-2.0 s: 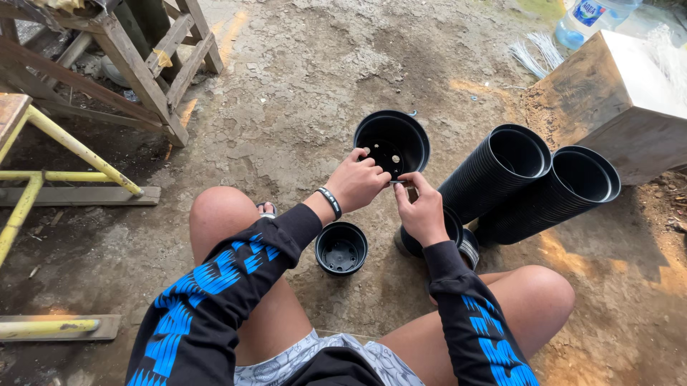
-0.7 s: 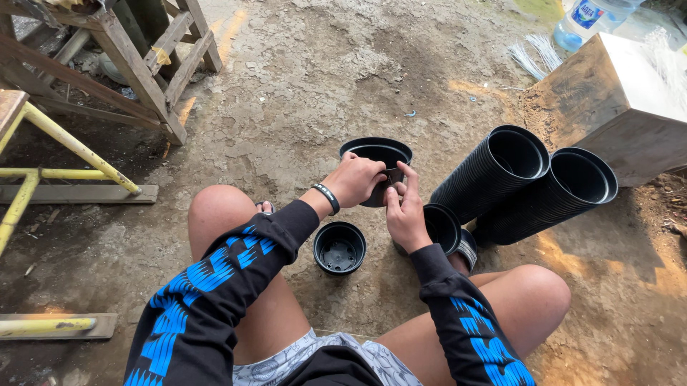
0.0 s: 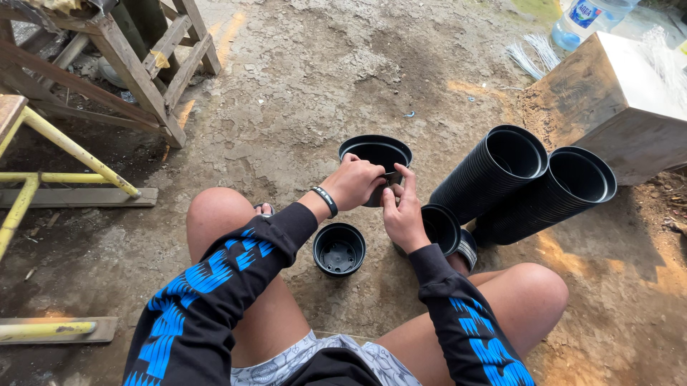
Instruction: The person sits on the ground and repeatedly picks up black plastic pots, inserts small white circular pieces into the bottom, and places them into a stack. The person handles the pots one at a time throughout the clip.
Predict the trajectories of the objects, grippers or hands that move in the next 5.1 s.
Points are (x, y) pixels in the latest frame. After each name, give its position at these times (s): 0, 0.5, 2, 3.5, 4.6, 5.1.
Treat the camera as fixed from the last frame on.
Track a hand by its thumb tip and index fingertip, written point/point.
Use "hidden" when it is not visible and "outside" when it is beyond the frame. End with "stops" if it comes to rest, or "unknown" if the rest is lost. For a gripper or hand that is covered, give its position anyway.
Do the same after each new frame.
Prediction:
black plastic pot: (376, 165) (375, 147) (380, 143) (404, 196) (424, 225) (435, 231)
small thin metal tool: (391, 174) (393, 176) hidden (411, 205) hidden hidden
left hand: (381, 182)/(378, 183) (375, 181)/(378, 181) (384, 180)/(380, 181) (374, 212)/(384, 183) (347, 271)/(345, 272) (345, 272)/(346, 272)
right hand: (387, 192)/(396, 166) (386, 190)/(394, 170) (388, 179)/(395, 171) (407, 213)/(415, 208) (404, 220)/(414, 222) (403, 218)/(412, 219)

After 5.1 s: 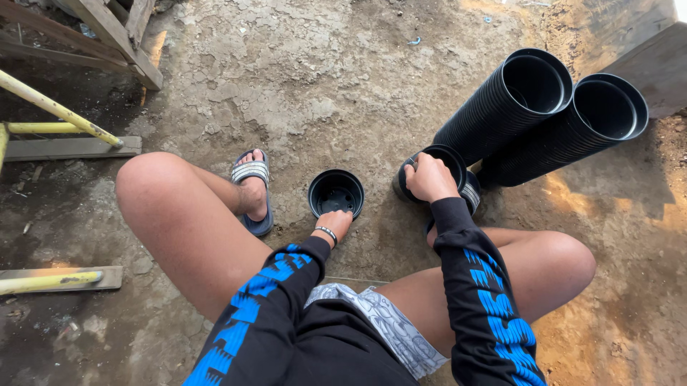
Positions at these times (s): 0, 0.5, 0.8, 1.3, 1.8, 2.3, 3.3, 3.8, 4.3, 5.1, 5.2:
black plastic pot: (336, 195) (371, 149) (392, 130) (386, 133) (383, 131) (380, 128) (389, 78) (392, 71) (363, 74) (391, 114) (396, 114)
left hand: (345, 221)/(345, 221) (375, 158)/(377, 151) (369, 124)/(377, 116) (391, 121)/(393, 110) (390, 116)/(390, 107) (390, 116)/(391, 104) (392, 119)/(389, 119) (393, 121)/(392, 124) (379, 104)/(375, 104) (346, 127)/(364, 88) (342, 111)/(358, 90)
right hand: (406, 166)/(417, 167) (392, 157)/(393, 150) (413, 133)/(413, 130) (401, 134)/(413, 100) (399, 127)/(409, 99) (399, 126)/(408, 99) (401, 124)/(406, 112) (403, 116)/(409, 108) (400, 129)/(422, 109) (420, 129)/(418, 130) (430, 127)/(426, 131)

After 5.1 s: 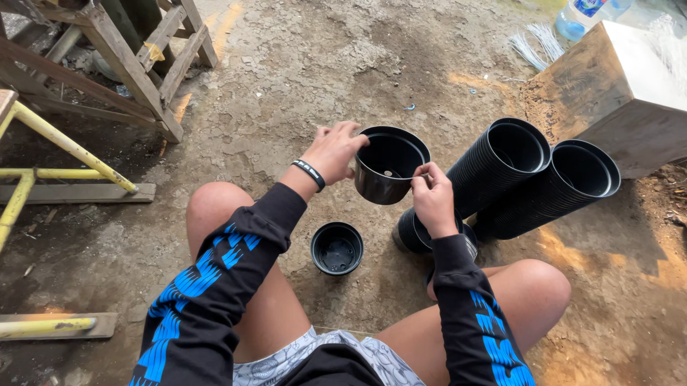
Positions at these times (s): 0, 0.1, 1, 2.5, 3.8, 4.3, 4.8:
black plastic pot: (390, 164) (394, 164) (386, 150) (381, 162) (387, 131) (380, 134) (369, 139)
small thin metal tool: (419, 177) (426, 175) (402, 172) (398, 161) hidden hidden hidden
left hand: (350, 174)/(366, 142) (348, 161)/(361, 143) (383, 179)/(382, 174) (389, 170)/(389, 165) (389, 172)/(387, 174) (384, 164)/(383, 164) (381, 147)/(373, 147)
right hand: (416, 178)/(414, 178) (424, 176)/(421, 179) (400, 179)/(405, 169) (394, 179)/(406, 152) (398, 170)/(404, 162) (395, 170)/(408, 153) (397, 175)/(410, 160)

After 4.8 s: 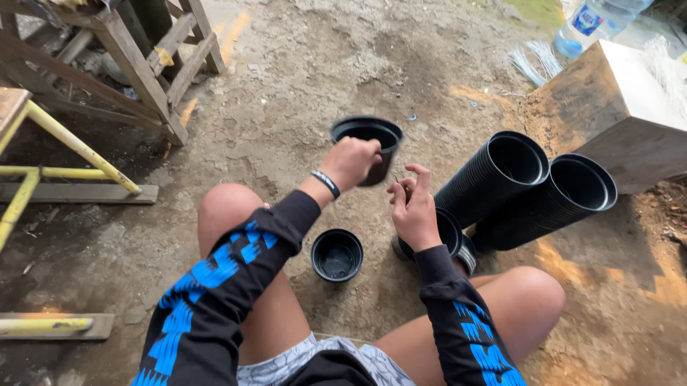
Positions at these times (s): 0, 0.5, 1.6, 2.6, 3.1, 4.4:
black plastic pot: (367, 149) (381, 185) (386, 153) (391, 148) stops
left hand: (378, 157)/(371, 157) (387, 199)/(388, 191) (386, 185)/(385, 183) (383, 181)/(389, 183) (388, 180)/(388, 180) (391, 181)/(386, 179)
right hand: (394, 185)/(407, 169) (393, 194)/(394, 188) (403, 188)/(405, 178) (406, 184)/(408, 174) (406, 181)/(414, 162) (394, 186)/(402, 173)

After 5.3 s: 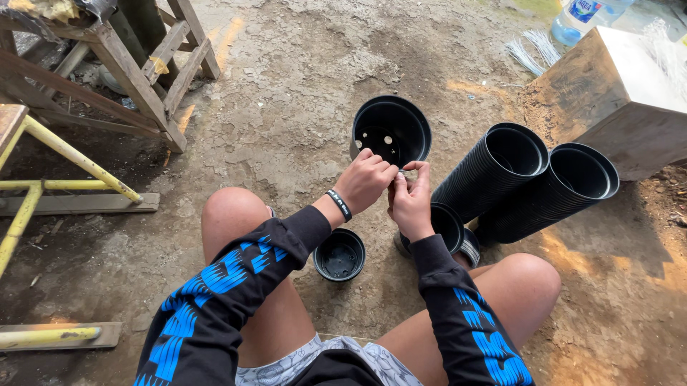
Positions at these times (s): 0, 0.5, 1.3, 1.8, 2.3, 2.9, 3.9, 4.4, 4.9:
black plastic pot: (391, 134) (344, 139) (436, 227) (433, 233) stops
black plastic pot: (339, 254) (339, 254) (339, 254) (341, 250) (350, 248) (391, 197) (372, 199) (373, 178) (374, 152)
left hand: (388, 175)/(387, 178) (367, 160)/(365, 165) (352, 273)/(351, 274) (350, 273)/(349, 275) (356, 249)/(357, 242) (373, 192)/(377, 180) (383, 186)/(382, 179) (381, 188)/(381, 182) (384, 186)/(382, 187)
right hand: (397, 174)/(403, 168) (392, 190)/(402, 181) (424, 219)/(432, 215) (413, 216)/(420, 212) (394, 223)/(399, 208) (419, 187)/(419, 174) (390, 194)/(394, 173) (389, 195)/(393, 176) (393, 189)/(396, 179)

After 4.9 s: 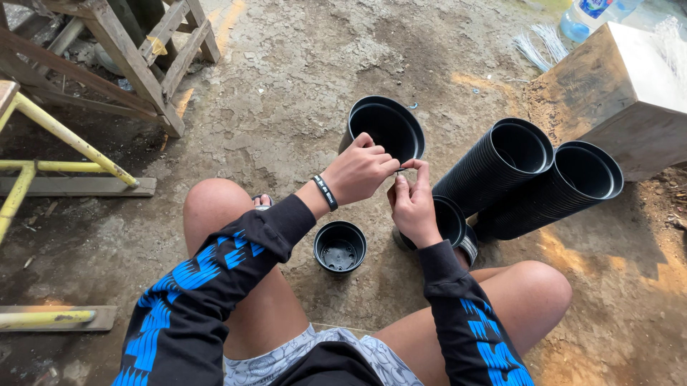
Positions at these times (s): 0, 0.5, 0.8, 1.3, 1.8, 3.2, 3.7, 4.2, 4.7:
black plastic pot: (383, 134) (387, 130) (375, 141) (387, 172) (397, 162) (380, 168) (380, 168) (379, 166) (381, 158)
small thin metal tool: hidden hidden hidden (406, 184) (433, 182) (400, 170) (400, 170) (400, 170) hidden
left hand: (389, 172)/(387, 173) (389, 170)/(390, 171) (379, 160)/(377, 161) (386, 181)/(388, 175) (358, 167)/(375, 148) (388, 179)/(386, 174) stops
right hand: (398, 176)/(401, 166) (398, 171)/(406, 163) (396, 174)/(406, 169) (395, 186)/(397, 177) (430, 185)/(428, 181) (400, 184)/(405, 162) (397, 185)/(406, 162) (396, 184)/(405, 162) (394, 183)/(400, 167)

